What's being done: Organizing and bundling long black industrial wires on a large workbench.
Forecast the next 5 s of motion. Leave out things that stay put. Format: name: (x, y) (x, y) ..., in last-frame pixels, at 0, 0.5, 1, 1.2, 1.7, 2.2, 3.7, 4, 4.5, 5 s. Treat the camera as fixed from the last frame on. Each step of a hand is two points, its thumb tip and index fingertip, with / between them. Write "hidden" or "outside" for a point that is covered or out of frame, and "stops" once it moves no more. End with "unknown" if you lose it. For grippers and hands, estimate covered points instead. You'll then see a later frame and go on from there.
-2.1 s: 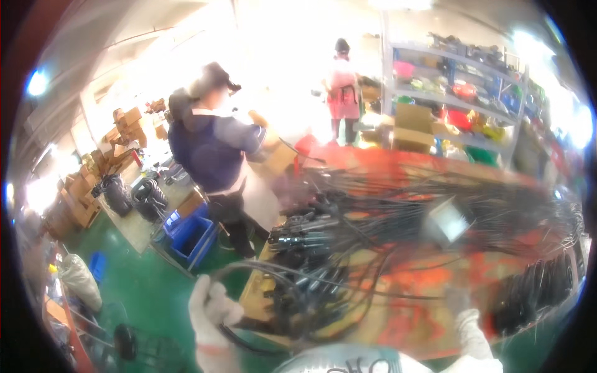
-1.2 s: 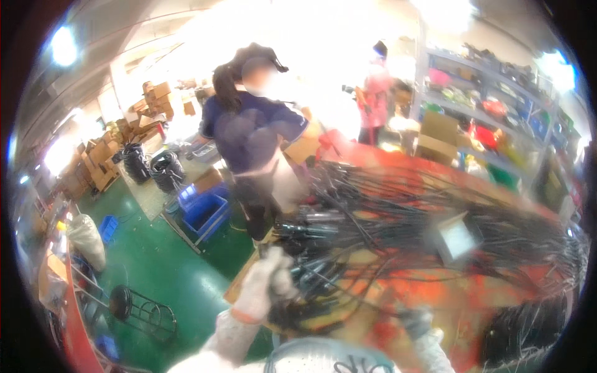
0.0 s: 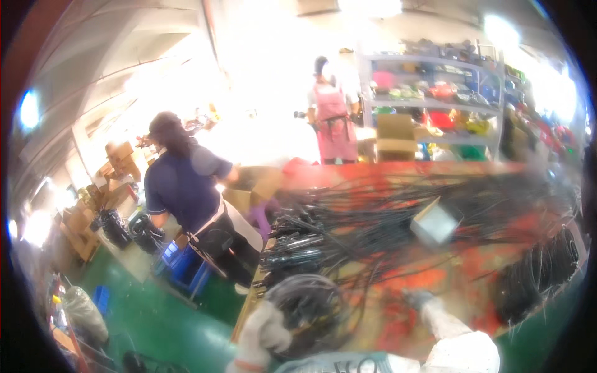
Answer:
black cable coil (first): (306, 312) (341, 328) (304, 331) (333, 320) (334, 321) (344, 302) (340, 293) (345, 313) (348, 314) (358, 316)
small cardboard box of zip ties: (435, 223) (435, 223) (435, 223) (435, 223) (435, 223) (435, 223) (399, 319) (399, 331) (406, 316) (406, 316)
white zip tie (first): hidden hidden hidden hidden hidden hidden hidden hidden (407, 303) (346, 315)
left hand: (274, 310)/(273, 329) (344, 313)/(349, 317) (284, 302)/(287, 315) (339, 320)/(351, 323) (325, 337)/(327, 338) (329, 307)/(321, 313) (354, 300)/(351, 314) (355, 322)/(355, 327) (351, 321)/(351, 333) (367, 335)/(358, 327)
right hand: (404, 293)/(406, 291) (346, 301)/(342, 298) (414, 331)/(413, 326) (350, 338)/(357, 333) (360, 334)/(364, 324) (410, 273)/(412, 276) (407, 331)/(410, 326) (402, 336)/(407, 330) (409, 318)/(411, 314) (364, 341)/(367, 326)

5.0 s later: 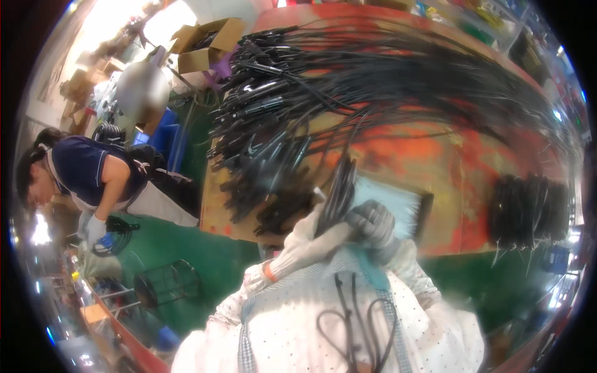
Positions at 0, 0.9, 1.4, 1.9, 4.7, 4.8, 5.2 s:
black cable coil (first): (338, 198) (343, 196) (352, 198) (346, 192) (534, 200) (533, 197) (542, 200)
white zip tie (first): (322, 195) (350, 200) hidden hidden (531, 257) (531, 257) hidden
left hand: (348, 231)/(338, 211) (345, 225)/(338, 191) (351, 231)/(348, 198) (356, 226)/(349, 194) (509, 255)/(505, 252) (516, 222)/(514, 224) (543, 205)/(546, 182)
right hand: (345, 232)/(349, 214) (356, 206)/(353, 182) (348, 207)/(349, 202) (364, 209)/(358, 209) (532, 191)/(546, 174) (535, 190)/(547, 174) (538, 180)/(539, 167)

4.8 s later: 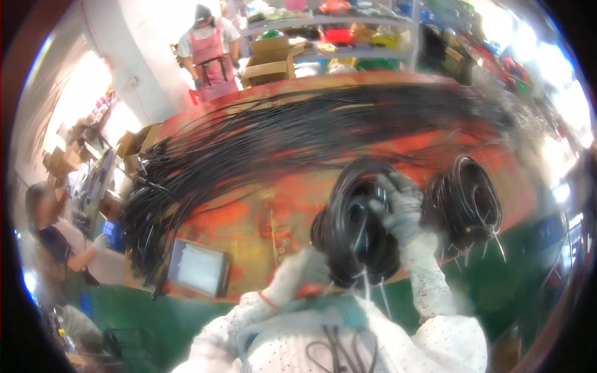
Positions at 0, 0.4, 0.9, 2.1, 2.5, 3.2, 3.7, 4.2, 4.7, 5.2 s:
black cable coil (first): (371, 213) (383, 211) (373, 211) (387, 209) (387, 209) (387, 209) hidden hidden hidden hidden
black cable coil (second): hidden hidden hidden hidden (165, 276) (151, 261) (107, 258) (107, 254) (102, 243) (116, 259)
left hand: (316, 256)/(327, 259) (356, 220)/(335, 188) (343, 224)/(327, 198) (221, 327)/(223, 320) (180, 284)/(179, 281) (167, 249)/(171, 256) (91, 253)/(95, 258) (100, 245)/(103, 247) (83, 237)/(85, 249) (109, 245)/(118, 252)
right hand: (376, 203)/(385, 171) (385, 187)/(387, 169) (381, 187)/(388, 177) (227, 300)/(231, 281) (211, 296)/(217, 279) (212, 250)/(223, 237) (164, 235)/(165, 231) (149, 240)/(149, 236) (214, 205)/(218, 207) (126, 252)/(130, 250)

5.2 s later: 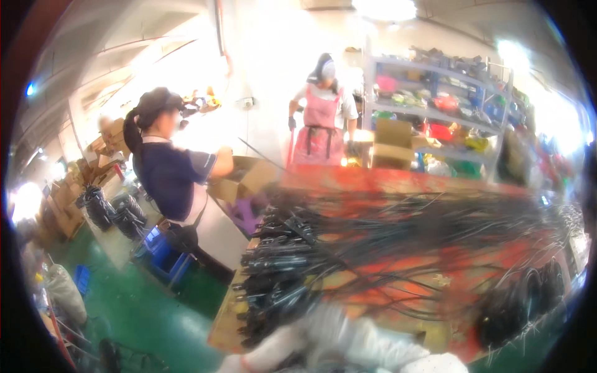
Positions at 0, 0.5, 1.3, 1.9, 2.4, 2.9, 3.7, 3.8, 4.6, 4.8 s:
black cable coil (second): (303, 345) (217, 322) (266, 326) (269, 329) (311, 339) (287, 346) (305, 328) (306, 326) (318, 329) (316, 328)
left hand: (299, 324)/(305, 333) (199, 310)/(205, 320) (238, 306)/(245, 310) (224, 322)/(231, 338) (294, 322)/(301, 329) (256, 309)/(267, 315) (303, 325)/(313, 331) (313, 329)/(325, 335) (296, 350)/(308, 351) (314, 337)/(320, 338)
right hand: (299, 330)/(305, 328) (395, 311)/(398, 314) (374, 328)/(377, 328) (399, 299)/(397, 297) (314, 311)/(315, 304) (358, 331)/(355, 331) (334, 345)/(336, 339) (320, 355)/(321, 347) (358, 329)/(360, 324) (376, 347)/(378, 346)

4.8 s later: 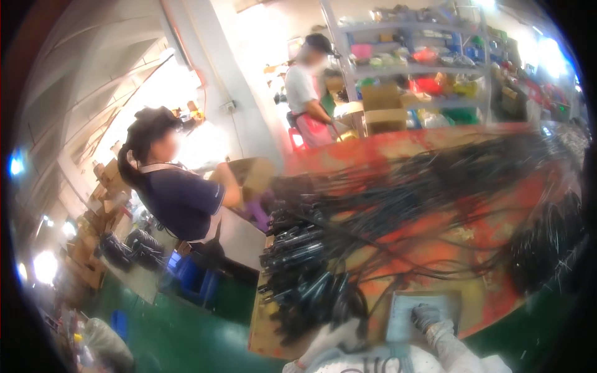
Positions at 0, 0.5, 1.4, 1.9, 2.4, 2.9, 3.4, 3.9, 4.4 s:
black cable coil (second): (347, 312) (352, 312) (360, 315) (352, 318) (366, 316) (369, 320) (363, 305) (372, 314) (375, 311)
white zip tie (second): hidden hidden (379, 333) (373, 332) (372, 323) (370, 312) (368, 301) (368, 303) (378, 313)
left hand: (347, 322)/(354, 321) (347, 324)/(350, 322) (364, 331)/(362, 330) (355, 325)/(358, 328) (365, 335)/(353, 315) (373, 327)/(364, 304) (373, 314)/(358, 293) (381, 323)/(373, 299) (382, 324)/(371, 303)
right hand: (413, 316)/(415, 314) (410, 313)/(409, 309) (376, 329)/(373, 329) (385, 337)/(381, 333) (368, 329)/(362, 322) (378, 310)/(380, 301) (379, 308)/(377, 290) (375, 305)/(375, 289) (378, 315)/(381, 313)

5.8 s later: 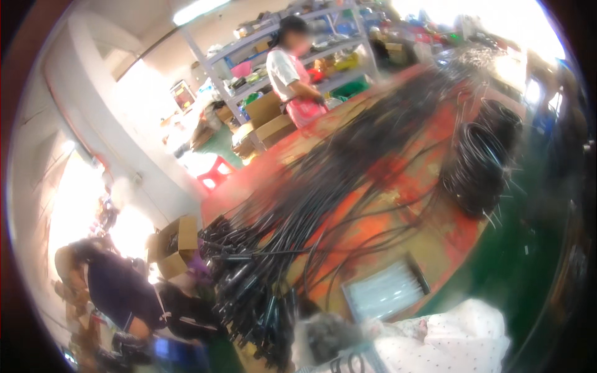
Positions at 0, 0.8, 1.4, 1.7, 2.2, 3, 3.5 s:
black cable coil (second): (319, 331) (321, 313) (444, 304) (472, 262) (515, 121) hidden hidden
left hand: (305, 329)/(311, 326) (302, 327)/(328, 322) (408, 346)/(421, 342) (441, 296)/(439, 289) (538, 114)/(527, 100) (501, 107)/(498, 100) (492, 112)/(485, 106)
right hand: (309, 316)/(315, 329) (338, 325)/(332, 321) (460, 283)/(452, 271) (491, 236)/(485, 224) (504, 119)/(497, 117) (527, 130)/(525, 129) (521, 123)/(518, 119)

